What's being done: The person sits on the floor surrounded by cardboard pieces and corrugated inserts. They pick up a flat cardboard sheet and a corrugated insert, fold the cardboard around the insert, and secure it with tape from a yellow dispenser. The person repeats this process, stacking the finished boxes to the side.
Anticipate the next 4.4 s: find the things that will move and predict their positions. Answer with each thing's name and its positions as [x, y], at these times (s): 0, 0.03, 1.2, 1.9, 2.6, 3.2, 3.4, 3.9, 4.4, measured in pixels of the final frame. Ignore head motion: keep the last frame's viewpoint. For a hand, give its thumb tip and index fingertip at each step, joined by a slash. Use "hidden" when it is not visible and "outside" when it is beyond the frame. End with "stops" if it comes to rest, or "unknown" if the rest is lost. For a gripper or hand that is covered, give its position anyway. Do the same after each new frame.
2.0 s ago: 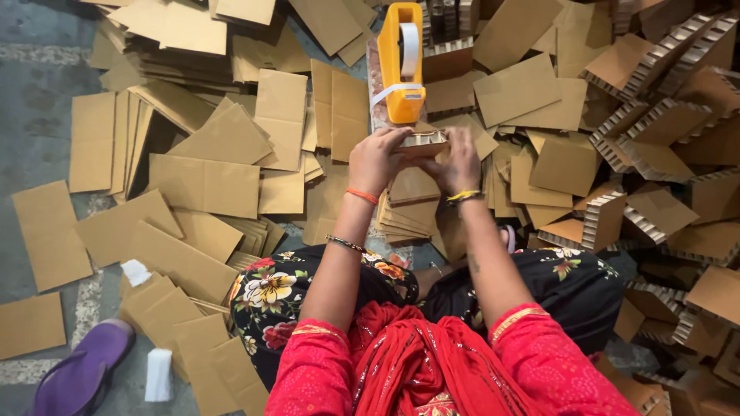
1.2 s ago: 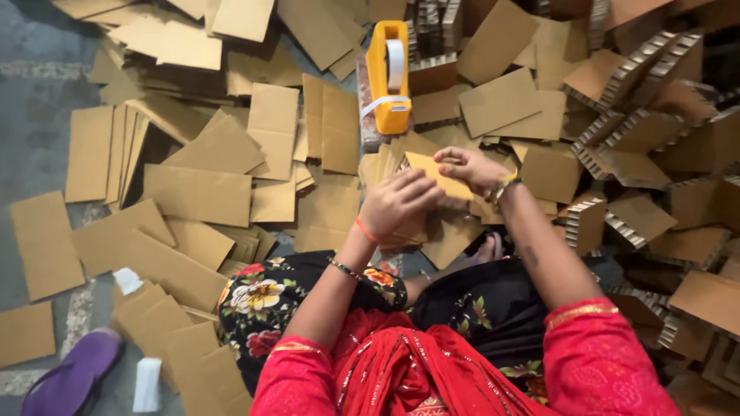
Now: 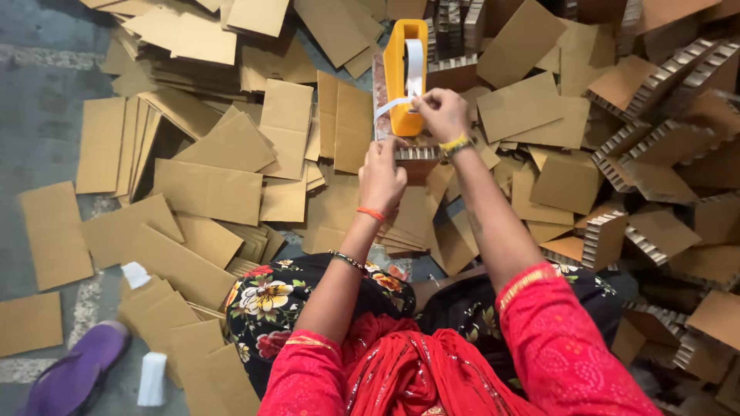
honeycomb insert covered with tan cardboard: [416, 157] [416, 158] [427, 160] [431, 172] hidden hidden hidden hidden hidden
brown honeycomb cardboard insert: [624, 84] [624, 84] [624, 84] [624, 84] [628, 80] [412, 213] [410, 214] [407, 216] [403, 207]
left hand: [396, 169]/[401, 144] [396, 168]/[400, 143] [404, 167]/[417, 145] [405, 167]/[397, 161] [402, 186]/[385, 160] [387, 157]/[384, 145] [397, 166]/[397, 136] [402, 162]/[402, 145] [406, 201]/[401, 173]
right hand: [413, 99]/[421, 104] [417, 106]/[423, 112] [424, 142]/[429, 146] [454, 134]/[444, 119] [667, 82]/[676, 80] [432, 202]/[427, 181] [429, 205]/[422, 182] [426, 208]/[419, 186] [415, 201]/[414, 181]

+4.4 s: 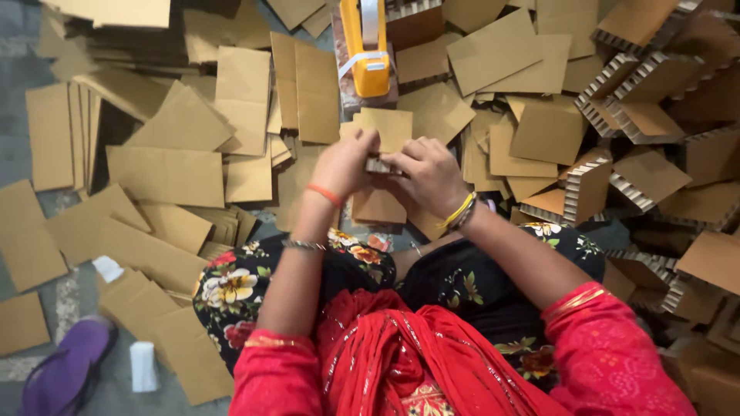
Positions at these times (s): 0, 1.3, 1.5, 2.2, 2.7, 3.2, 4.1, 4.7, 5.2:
brown honeycomb cardboard insert: [380, 185] [397, 164] [399, 164] [391, 174] [388, 150] [387, 139] [391, 128] [391, 125] [415, 160]
flat tan cardboard sheet: [495, 51] [397, 159] [399, 160] hidden hidden hidden hidden hidden [413, 151]
left hand: [382, 178]/[373, 149] [365, 143]/[373, 129] [373, 144]/[374, 132] [374, 158]/[376, 136] [378, 175]/[377, 137] [359, 151]/[366, 130] [363, 137]/[374, 115] [367, 144]/[383, 108] [396, 176]/[413, 164]
right hand: [389, 178]/[386, 157] [432, 171]/[418, 172] [427, 171]/[418, 170] [391, 187]/[414, 134] [382, 166]/[393, 146] [383, 137]/[386, 118] [397, 143]/[419, 141] [383, 86]/[387, 98] [417, 144]/[414, 133]

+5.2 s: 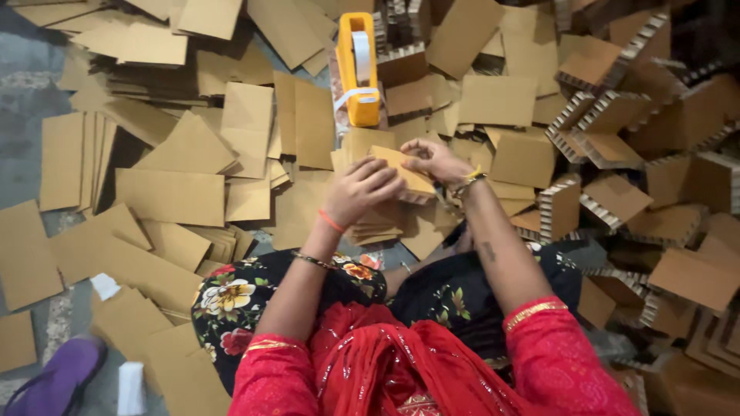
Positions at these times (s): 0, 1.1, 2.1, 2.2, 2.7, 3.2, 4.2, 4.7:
brown honeycomb cardboard insert: [404, 177] [374, 151] [378, 147] [379, 148] [395, 178] [382, 162] [383, 144] [383, 142]
left hand: [387, 191]/[402, 180] [358, 158]/[361, 141] [361, 159]/[369, 136] [361, 157]/[370, 137] [372, 171]/[389, 153] [377, 166]/[387, 132] [372, 158]/[359, 128] [375, 160]/[365, 128]
right hand: [405, 164]/[403, 154] [388, 106]/[388, 95] [388, 130]/[384, 119] [384, 112]/[381, 118] [397, 151]/[396, 147] [374, 166]/[383, 140] [380, 156]/[388, 166] [387, 120]/[383, 117]

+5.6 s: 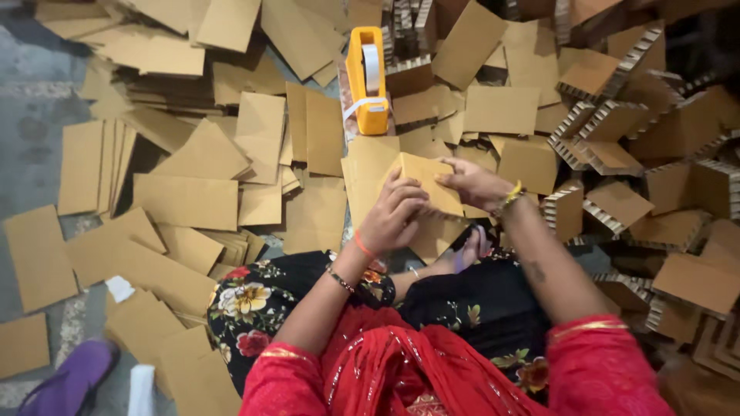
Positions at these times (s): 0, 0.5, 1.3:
left hand: [415, 216]/[423, 203] [359, 172]/[348, 164] [359, 173]/[346, 144]
right hand: [442, 176]/[433, 166] outside [554, 18]/[568, 3]

